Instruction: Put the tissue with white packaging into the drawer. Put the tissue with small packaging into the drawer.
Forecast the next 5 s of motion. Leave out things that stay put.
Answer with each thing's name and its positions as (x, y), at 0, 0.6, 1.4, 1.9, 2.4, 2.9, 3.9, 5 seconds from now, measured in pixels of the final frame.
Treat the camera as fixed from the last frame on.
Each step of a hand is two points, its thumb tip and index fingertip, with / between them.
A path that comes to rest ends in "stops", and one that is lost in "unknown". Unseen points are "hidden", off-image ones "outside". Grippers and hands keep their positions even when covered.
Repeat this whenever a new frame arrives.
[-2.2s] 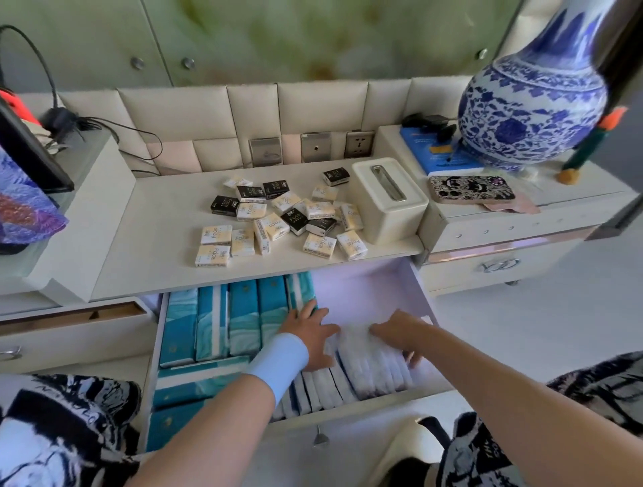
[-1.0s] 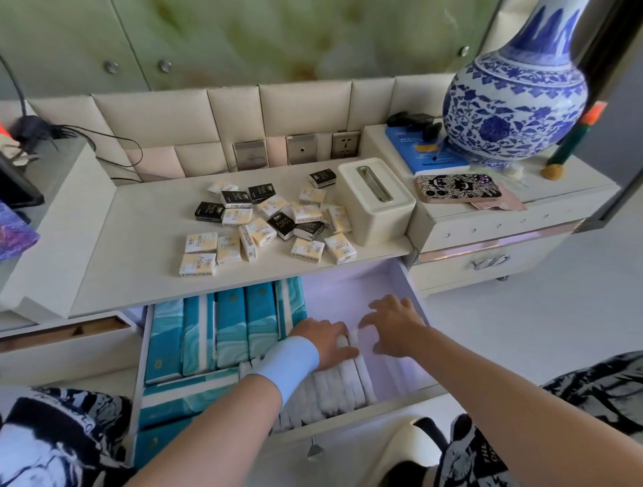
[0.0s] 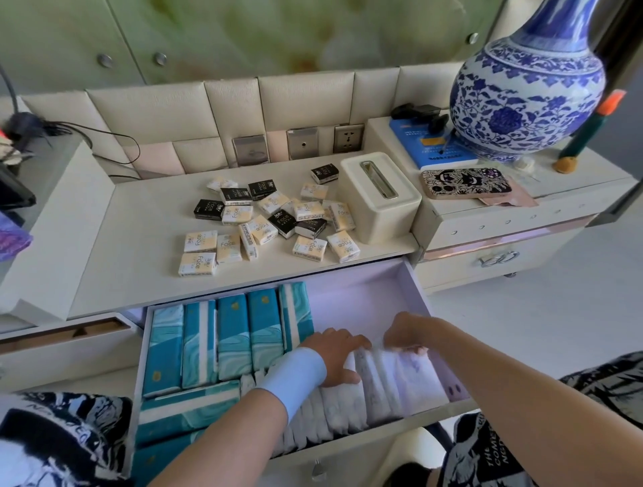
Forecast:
white tissue pack with gold logo: (414, 378) (396, 390) (396, 377) stops
row of white tissue packs: (332, 404) (325, 407) (318, 397) stops
small white-yellow tissue pack: (344, 246) (344, 246) (336, 243) (331, 241) (360, 281) (387, 316) (440, 386) (440, 386)
small white-yellow tissue pack: (248, 242) (248, 242) (257, 239) (262, 237) (337, 288) (374, 339) (422, 336) hidden
left hand: (360, 376)/(367, 345) (365, 373)/(367, 350) (241, 257)/(270, 227) (263, 246)/(261, 233) (350, 304)/(331, 295) (383, 356)/(378, 324) (410, 345)/(416, 303) (405, 352)/(417, 342)
right hand: (397, 348)/(400, 350) (389, 369)/(391, 368) (301, 259)/(314, 239) (330, 246)/(341, 226) (360, 300)/(357, 281) (425, 367)/(389, 311) (430, 333)/(413, 317) (459, 369)/(441, 368)

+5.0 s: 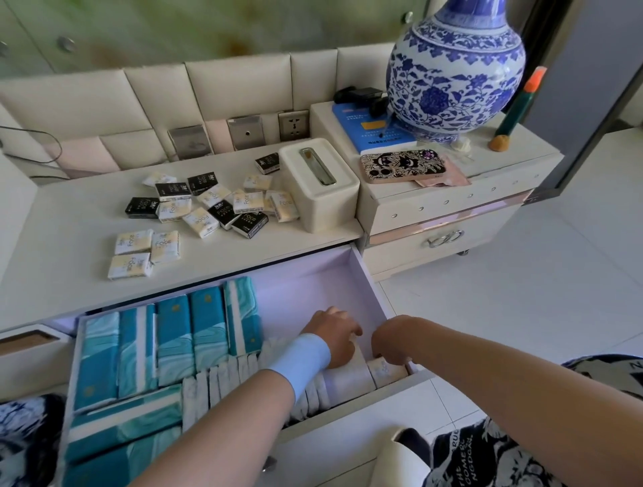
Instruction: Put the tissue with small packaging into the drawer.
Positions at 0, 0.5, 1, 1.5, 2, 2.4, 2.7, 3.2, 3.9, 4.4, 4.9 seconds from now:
small white-yellow tissue pack: (201, 222) (201, 222) (201, 222) (201, 222) (192, 233) (219, 253) (316, 298) (372, 346) stops
small white-yellow tissue pack: (166, 246) (166, 246) (166, 246) (170, 245) (175, 243) (190, 258) (266, 297) (308, 299) (332, 311) (332, 303) (348, 309)
small white-yellow tissue pack: (131, 265) (131, 265) (145, 263) (162, 265) (181, 268) (197, 270) (264, 319) hidden hidden hidden (320, 319)
left hand: (348, 337)/(362, 326) (254, 273)/(264, 261) (133, 275)/(146, 250) (170, 238)/(156, 228) (163, 255)/(165, 237) (187, 275)/(186, 268) (252, 303)/(260, 300) (308, 310)/(306, 284) (320, 311)/(322, 300) (311, 319)/(307, 302) (298, 298)/(298, 284)
right hand: (400, 348)/(387, 349) (277, 262)/(269, 265) (249, 224)/(233, 195) (197, 224)/(189, 199) (193, 242)/(182, 214) (212, 264)/(205, 234) (319, 311)/(314, 289) (352, 327)/(342, 301) (358, 326)/(346, 303) (334, 303)/(341, 295) (315, 274)/(314, 268)

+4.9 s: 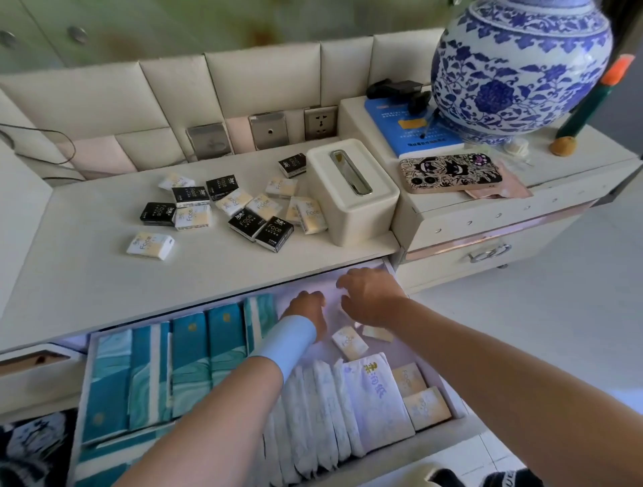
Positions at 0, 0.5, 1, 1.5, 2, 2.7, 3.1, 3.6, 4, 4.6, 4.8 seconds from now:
small white-yellow tissue pack: (151, 245) (137, 248) hidden hidden hidden (309, 320) (341, 344) (371, 352) (384, 370) (387, 418) (388, 424)
small white-yellow tissue pack: (192, 216) (192, 216) (192, 216) (203, 218) hidden hidden hidden (311, 340) stops
small white-yellow tissue pack: (311, 216) hidden hidden hidden (306, 246) hidden hidden hidden hidden hidden hidden
small white-yellow tissue pack: (264, 207) (264, 207) (264, 207) (248, 208) (265, 206) (338, 317) (401, 361) (413, 369) (423, 376) (431, 408) (431, 408)
left hand: (323, 319)/(322, 301) (178, 246)/(188, 219) (187, 250)/(191, 241) (185, 232)/(205, 202) (182, 243)/(191, 231) (314, 332)/(317, 315) (354, 356)/(350, 340) (387, 380)/(377, 324) (410, 398)/(390, 366) (384, 398)/(369, 399) (373, 378)/(369, 381)
right hand: (343, 294)/(342, 285) (305, 238)/(288, 210) (280, 228)/(273, 200) (245, 213)/(252, 197) (264, 220)/(260, 195) (345, 315)/(340, 292) (409, 356)/(390, 346) (400, 349)/(392, 349) (426, 374)/(415, 365) (408, 356)/(387, 357) (393, 338)/(364, 320)

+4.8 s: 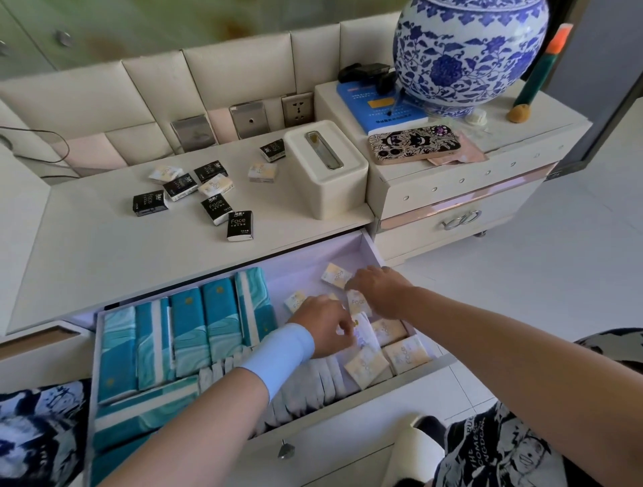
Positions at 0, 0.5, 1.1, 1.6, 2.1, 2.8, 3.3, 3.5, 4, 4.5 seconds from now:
small white-yellow tissue pack: (331, 306) (331, 306) (331, 306) (331, 306) (331, 306) (334, 312) (324, 284) (324, 283) (323, 313) (347, 337)
small white-yellow tissue pack: (296, 301) (307, 312) (333, 284) (373, 319) (393, 329) stops
left hand: (352, 329)/(349, 333) (290, 318)/(310, 298) (328, 286)/(324, 287) (373, 337)/(363, 317) (368, 350)/(367, 344) (317, 313)/(342, 296) (313, 279)/(322, 270) (312, 284)/(326, 260) (318, 310)/(322, 296) (342, 328)/(344, 312)
right hand: (372, 298)/(346, 285) (366, 287)/(360, 280) (398, 323)/(396, 315) (382, 313)/(370, 301) (394, 310)/(384, 309) (358, 292)/(359, 280) (357, 283)/(343, 278) (359, 306)/(360, 311) (351, 363)/(349, 350) (370, 355)/(378, 336)

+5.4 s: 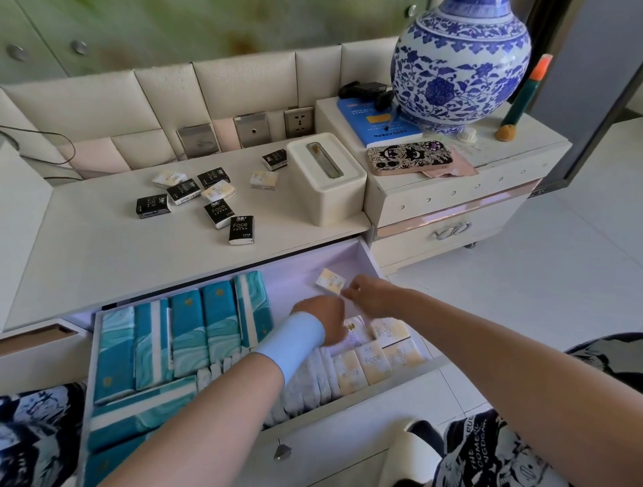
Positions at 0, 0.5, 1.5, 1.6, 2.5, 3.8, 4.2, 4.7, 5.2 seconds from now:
small white-yellow tissue pack: (350, 372) (350, 372) (350, 372) (350, 372) (350, 372) (350, 372) (350, 372) (352, 372) (333, 293)
small white-yellow tissue pack: (374, 362) (374, 362) (374, 362) (374, 362) (374, 362) (374, 362) (374, 362) (377, 363) (372, 308)
left hand: (345, 326)/(338, 316) (309, 299)/(310, 285) (327, 283)/(322, 273) (327, 279)/(329, 270) (353, 301)/(354, 298) (360, 306)/(350, 296) (354, 297)/(350, 309) (357, 369)/(338, 354) (322, 291)/(330, 281)
right hand: (345, 291)/(354, 298) (337, 290)/(326, 271) (377, 308)/(357, 292) (375, 304)/(357, 288) (373, 306)/(361, 293) (375, 307)/(363, 297) (371, 292)/(370, 296) (372, 361)/(363, 345) (380, 292)/(365, 295)

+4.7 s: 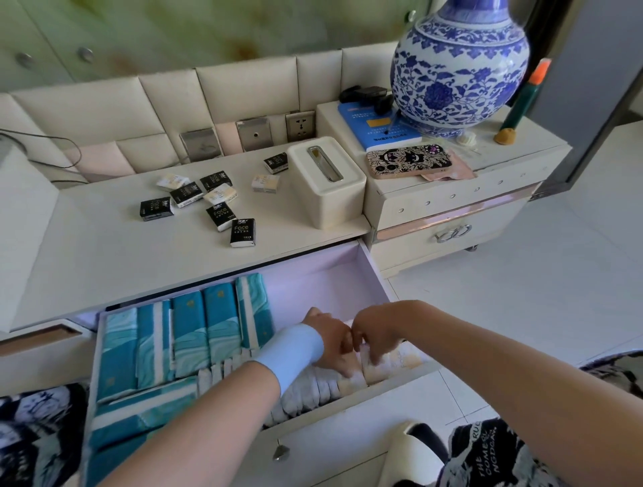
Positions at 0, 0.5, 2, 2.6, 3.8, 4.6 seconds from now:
small white-yellow tissue pack: (351, 374) (333, 295) hidden hidden hidden hidden
small white-yellow tissue pack: (376, 365) (371, 311) hidden hidden hidden hidden
small white-yellow tissue pack: (173, 182) (173, 182) (173, 182) (173, 182) hidden (181, 197)
small white-yellow tissue pack: (220, 194) (220, 194) (220, 194) (220, 194) (220, 194) (227, 222)
small white-yellow tissue pack: (265, 183) (265, 183) (265, 183) (265, 183) (258, 185) (250, 227)
small black tissue pack: (187, 194) (187, 194) (187, 194) (187, 194) (197, 178) hidden
small black tissue pack: (215, 181) (215, 181) (215, 181) (215, 181) (215, 181) (219, 215)
small black tissue pack: (276, 163) (276, 163) (276, 163) (276, 163) (261, 157) (242, 207)
left hand: (356, 371)/(337, 356) (322, 293)/(330, 283) (306, 263)/(311, 261) (167, 225)/(174, 193) (207, 185)/(196, 174) (227, 234)/(223, 202)
right hand: (370, 363)/(362, 348) (379, 294)/(364, 297) (315, 253)/(318, 260) (238, 236)/(228, 209) (254, 166)/(256, 144) (237, 227)/(231, 198)

